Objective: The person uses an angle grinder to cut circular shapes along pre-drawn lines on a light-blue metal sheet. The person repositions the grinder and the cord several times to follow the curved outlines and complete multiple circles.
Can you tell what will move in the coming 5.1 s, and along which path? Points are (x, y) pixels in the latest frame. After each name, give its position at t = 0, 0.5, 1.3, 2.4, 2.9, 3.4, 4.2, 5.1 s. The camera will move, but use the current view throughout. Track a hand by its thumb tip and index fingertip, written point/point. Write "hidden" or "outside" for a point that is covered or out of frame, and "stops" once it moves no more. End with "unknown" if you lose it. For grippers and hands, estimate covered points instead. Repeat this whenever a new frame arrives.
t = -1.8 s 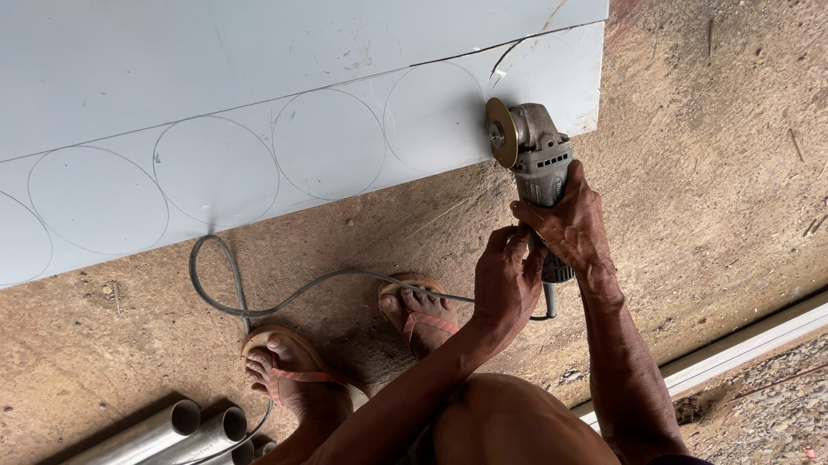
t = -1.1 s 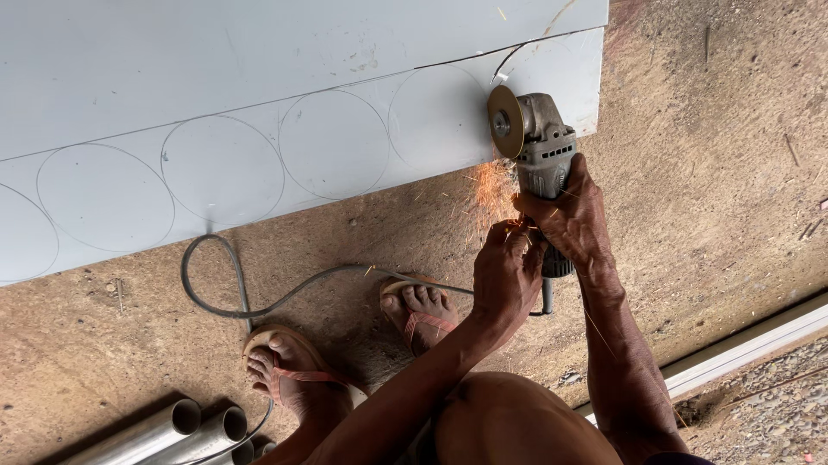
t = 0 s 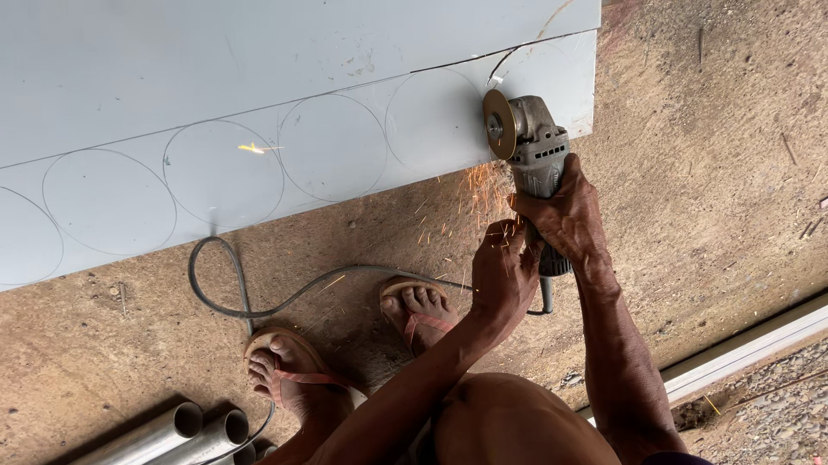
angle grinder: (537, 167) (538, 164) (536, 163) (537, 158) (537, 154) (541, 147) stops
left hand: (533, 243)/(530, 223) (537, 243)/(532, 222) (537, 237)/(532, 214) (536, 236)/(530, 214) (538, 230)/(532, 213) (541, 222)/(535, 196) (541, 223)/(529, 194) (540, 220)/(538, 200)
right hand: (512, 200)/(546, 166) (513, 197)/(545, 165) (513, 195)/(544, 166) (513, 190)/(546, 157) (513, 187)/(545, 153) (514, 183)/(546, 148) (513, 180)/(544, 145) (517, 177)/(549, 142)

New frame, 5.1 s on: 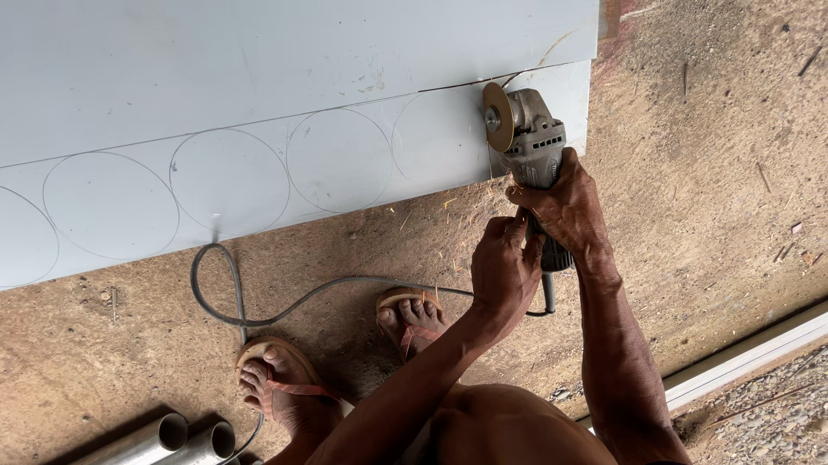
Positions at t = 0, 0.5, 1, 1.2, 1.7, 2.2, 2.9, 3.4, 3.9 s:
angle grinder: (534, 161) (535, 159) (535, 156) (535, 155) (533, 155) (530, 158) (556, 170) (695, 255) (665, 254)
grey power cord: (281, 315) (281, 315) (281, 315) (281, 315) (281, 315) (281, 315) (281, 315) (332, 288) (316, 291)
left hand: (534, 237)/(532, 218) (537, 236)/(531, 206) (537, 233)/(530, 200) (535, 234)/(531, 202) (537, 236)/(529, 196) (531, 236)/(528, 208) (552, 256)/(539, 225) (500, 323)/(496, 281) (443, 359)/(404, 354)
right hand: (513, 195)/(544, 162) (511, 193)/(543, 159) (511, 191)/(544, 158) (511, 190)/(543, 158) (512, 190)/(541, 158) (509, 192)/(535, 164) (528, 195)/(542, 171) (662, 278)/(662, 248) (639, 277)/(637, 251)

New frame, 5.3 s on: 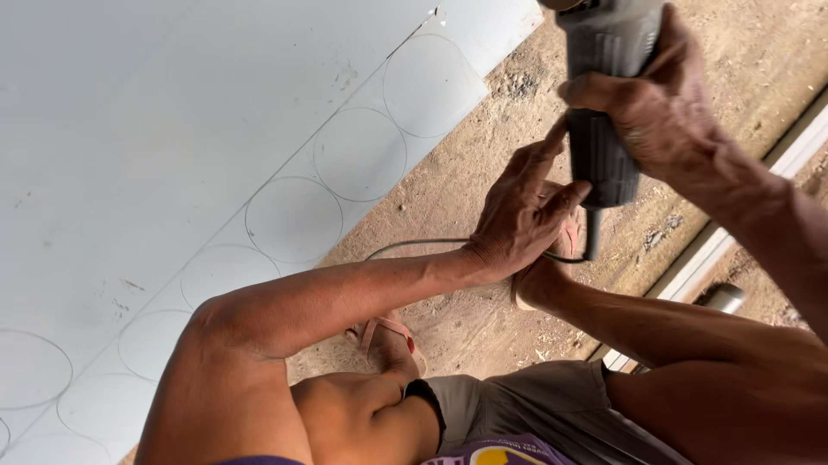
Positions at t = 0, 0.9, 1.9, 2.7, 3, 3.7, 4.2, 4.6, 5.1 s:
angle grinder: (608, 58) (494, 193) (471, 193) stops
left hand: (586, 190)/(561, 121) (460, 274)/(456, 232) (441, 268)/(438, 217) (436, 267)/(434, 215) (436, 267)/(435, 214) (437, 266)/(434, 216) (437, 264)/(435, 216) (431, 266)/(431, 217) (430, 266)/(430, 213)
right hand: (575, 96)/(603, 23) (464, 211)/(497, 194) (441, 210)/(470, 200) (438, 206)/(468, 199) (439, 205)/(470, 194) (439, 205)/(469, 198) (439, 203)/(468, 197) (437, 206)/(466, 200) (436, 205)/(464, 204)

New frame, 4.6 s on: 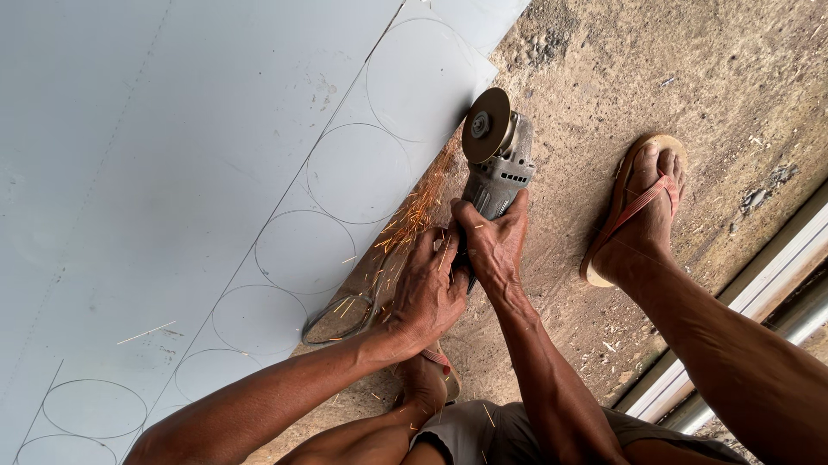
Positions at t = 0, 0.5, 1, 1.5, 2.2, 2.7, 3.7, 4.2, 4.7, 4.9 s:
angle grinder: (494, 181) (493, 181) (493, 182) (493, 180) (494, 178) (493, 178) (500, 170) (574, 160) (482, 139) (326, 174)
left hand: (462, 274)/(454, 220) (460, 275)/(452, 216) (463, 275)/(457, 231) (463, 277)/(455, 234) (467, 271)/(464, 235) (472, 271)/(464, 226) (483, 265)/(470, 222) (522, 267)/(499, 267) (505, 275)/(437, 185) (383, 267)/(322, 208)
right hand: (459, 207)/(494, 193) (458, 207)/(493, 197) (461, 208)/(495, 193) (459, 204)/(495, 187) (464, 204)/(498, 186) (462, 206)/(493, 184) (470, 201)/(505, 173) (534, 183)/(580, 149) (454, 189)/(465, 144) (318, 242)/(320, 169)

